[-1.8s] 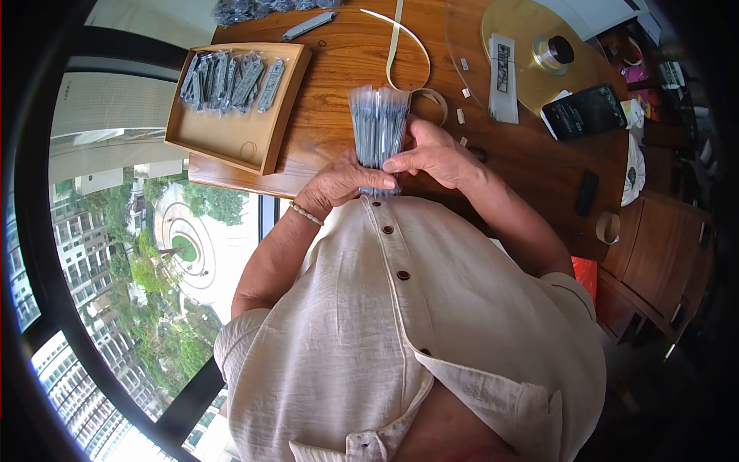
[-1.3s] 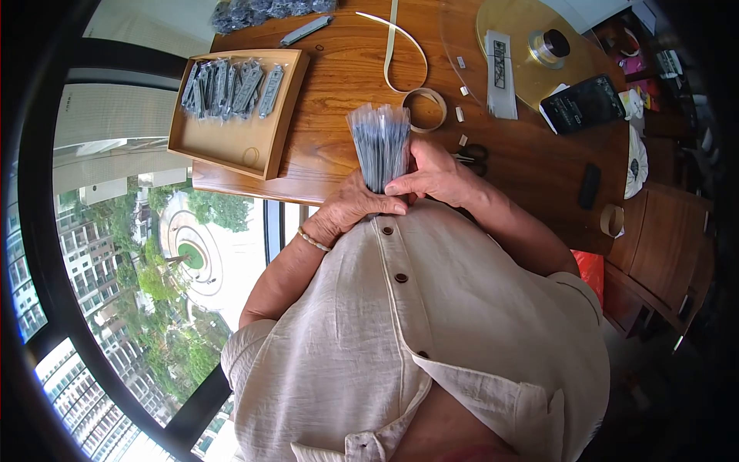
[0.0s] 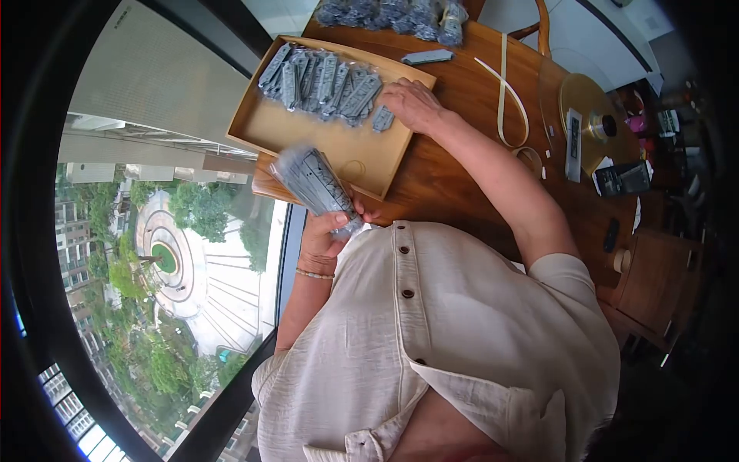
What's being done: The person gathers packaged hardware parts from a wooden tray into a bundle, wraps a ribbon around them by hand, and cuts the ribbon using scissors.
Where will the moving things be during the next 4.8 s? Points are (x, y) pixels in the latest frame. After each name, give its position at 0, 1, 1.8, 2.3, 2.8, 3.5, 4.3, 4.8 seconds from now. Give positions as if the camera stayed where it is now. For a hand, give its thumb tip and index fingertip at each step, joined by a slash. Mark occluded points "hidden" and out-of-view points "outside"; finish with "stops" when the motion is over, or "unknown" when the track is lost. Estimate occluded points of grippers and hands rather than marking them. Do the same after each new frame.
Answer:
bundle of packaged gray hardware parts: (320, 191) (288, 173) (356, 150) (362, 157) (364, 163) (384, 167) (407, 204) (464, 191)
single packaged gray hardware part: (387, 111) (366, 121) (372, 138) (376, 150) hidden hidden hidden hidden
left hand: (342, 218)/(349, 193) (302, 191)/(316, 170) (365, 172)/(389, 154) (371, 184)/(391, 159) (376, 192)/(396, 168) (393, 223)/(402, 181) (405, 197)/(407, 169) (462, 211)/(464, 188)
right hand: (395, 106)/(387, 105) (384, 114)/(380, 112) (388, 155)/(386, 147) (390, 169)/(394, 147) (386, 187)/(391, 161) (397, 204)/(411, 175) (421, 205)/(413, 169) (470, 211)/(481, 162)

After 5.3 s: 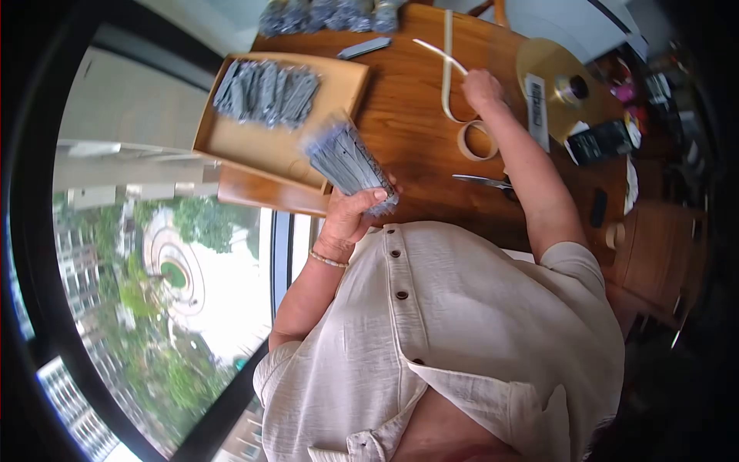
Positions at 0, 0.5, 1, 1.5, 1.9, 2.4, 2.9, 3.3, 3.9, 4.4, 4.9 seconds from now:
bundle of packaged gray hardware parts: (350, 165) (340, 158) (374, 137) (364, 89) (441, 149) (375, 56) (393, 79) (447, 146) (443, 120) (433, 228) (430, 233)
long cream ribbon: (457, 121) (399, 124) (445, 107) (404, 126) (423, 127) (384, 87) (439, 89) (425, 127) (449, 78) (481, 154) (427, 218)
left hand: (384, 195)/(380, 170) (370, 188)/(370, 152) (395, 180)/(391, 152) (368, 122)/(353, 103) (405, 152)/(407, 137) (371, 77)/(349, 64) (364, 80)/(358, 73) (413, 139)/(424, 118) (428, 148)/(425, 104) (399, 214)/(391, 208) (397, 231)/(388, 229)
right hand: (468, 80)/(470, 81) (397, 124)/(402, 125) (406, 145)/(402, 140) (423, 144)/(433, 145) (436, 106)/(441, 100) (391, 95)/(391, 100) (396, 115)/(401, 120) (439, 112)/(445, 108) (429, 150)/(428, 94) (440, 206)/(421, 185) (441, 221)/(428, 199)

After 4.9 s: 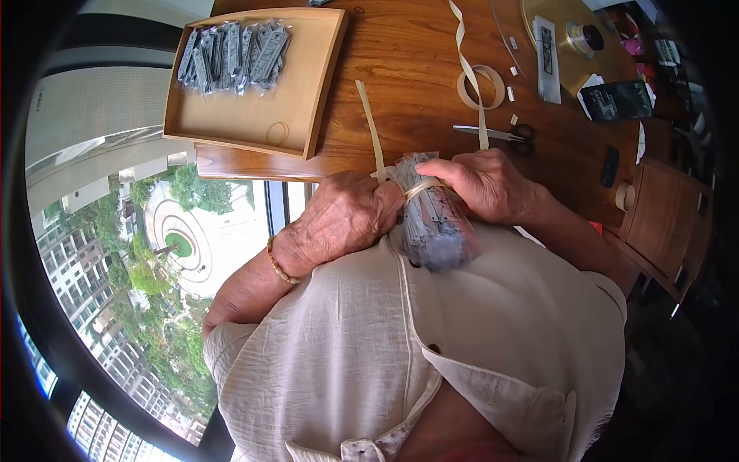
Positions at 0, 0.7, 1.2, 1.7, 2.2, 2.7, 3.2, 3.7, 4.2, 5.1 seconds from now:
bundle of packaged gray hardware parts: (430, 208) (431, 120) (422, 116) (418, 127) (404, 176) (421, 189) (420, 179) (434, 187) (422, 183) (429, 193)
long cream ribbon: (425, 186) (423, 138) (423, 115) (423, 114) (468, 113) (463, 156) (458, 117) (453, 127) (436, 134) (453, 144)
left hand: (390, 204)/(379, 204) (383, 138)/(402, 113) (398, 115)/(375, 53) (410, 114)/(417, 96) (414, 134)/(420, 138) (459, 167)/(459, 166) (451, 140)/(443, 150) (445, 149)/(450, 146) (443, 157)/(451, 149) (448, 158)/(453, 145)
right hand: (442, 193)/(425, 169) (438, 152)/(415, 110) (443, 112)/(419, 130) (430, 106)/(420, 134) (423, 166)/(447, 190) (483, 134)/(495, 134) (495, 168)/(503, 134) (467, 179)/(468, 178) (452, 153)/(439, 130) (443, 168)/(436, 153)

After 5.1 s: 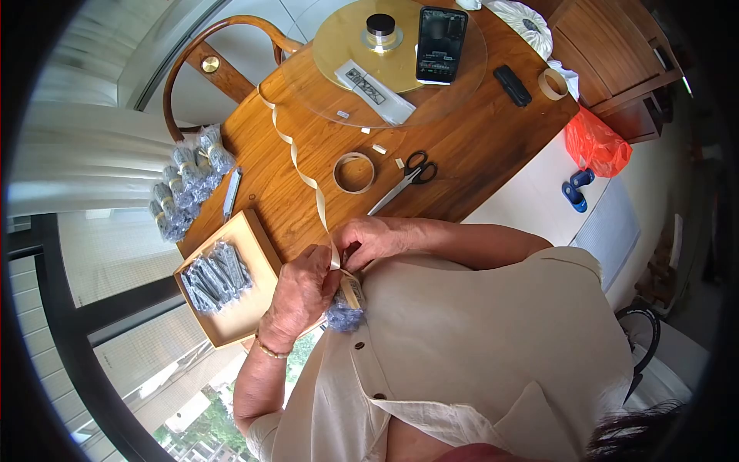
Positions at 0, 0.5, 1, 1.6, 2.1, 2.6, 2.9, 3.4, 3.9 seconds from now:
bundle of packaged gray hardware parts: (346, 300) (349, 302) (345, 304) (343, 298) (338, 302) (335, 302) (334, 302) stops
long cream ribbon: (336, 259) (325, 262) (327, 278) (315, 284) (304, 280) (308, 272) (310, 265) (324, 281) (325, 271)
left hand: (334, 274)/(323, 270) (334, 282)/(320, 284) (329, 284)/(314, 291) (330, 292)/(328, 288) (310, 278)/(325, 278) (312, 272)/(325, 278) (320, 265)/(330, 274) (328, 281)/(336, 282) (314, 275)/(326, 276)
right hand: (350, 274)/(341, 267) (338, 256)/(331, 255) (343, 259)/(342, 254) (340, 254)/(345, 262) (330, 265)/(346, 278) (331, 264)/(352, 275) (335, 272)/(354, 272) (297, 275)/(308, 264) (323, 281)/(314, 255)

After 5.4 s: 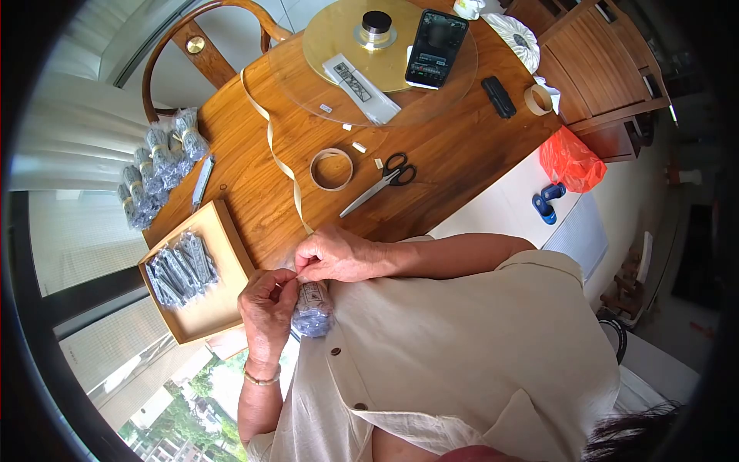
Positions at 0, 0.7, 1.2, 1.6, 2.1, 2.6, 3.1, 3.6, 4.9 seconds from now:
long cream ribbon: (305, 231) (305, 274) (287, 235) (293, 233) (308, 272) (291, 233) (309, 273) stops
left hand: (293, 283)/(291, 276) (293, 286)/(292, 284) (294, 289)/(293, 279) (301, 284)/(303, 275) (306, 271)/(301, 267) (293, 284)/(298, 269) (299, 277)/(298, 269) (296, 279)/(294, 275) (299, 274)/(298, 273)
right hand: (303, 278)/(304, 270) (303, 279)/(304, 274) (301, 278)/(299, 280) (308, 271)/(307, 273) (310, 266)/(304, 269) (308, 264)/(299, 268) (310, 264)/(303, 269) (322, 265)/(326, 265) (323, 267)/(328, 267)

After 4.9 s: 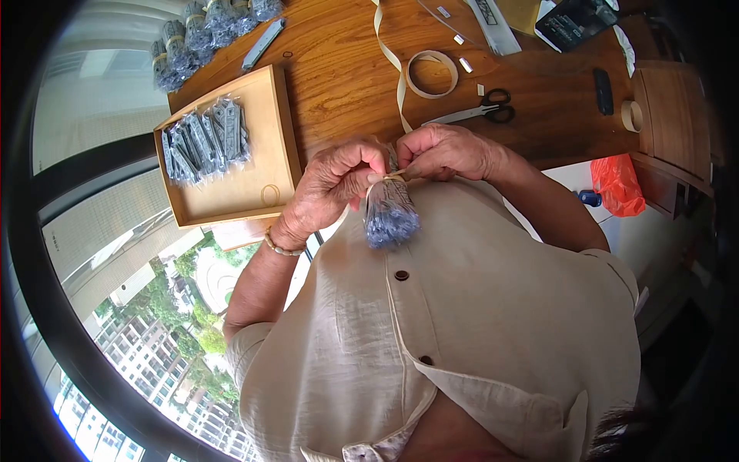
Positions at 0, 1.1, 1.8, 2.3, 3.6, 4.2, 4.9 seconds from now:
bundle of packaged gray hardware parts: (389, 200) (401, 205) (403, 208) (401, 209) (404, 203) (404, 201) (363, 146)
long cream ribbon: (393, 176) (398, 181) (399, 184) (398, 184) (400, 180) (404, 183) (368, 153)
left hand: (383, 176)/(380, 174) (390, 184)/(390, 176) (373, 185)/(383, 180) (367, 188)/(387, 178) (390, 188)/(389, 173) (404, 193)/(398, 184) (356, 161)/(357, 155)
right hand: (409, 176)/(411, 178) (412, 181)/(409, 174) (411, 183)/(408, 177) (407, 182)/(407, 174) (414, 179)/(412, 175) (422, 177)/(421, 171) (378, 150)/(381, 140)

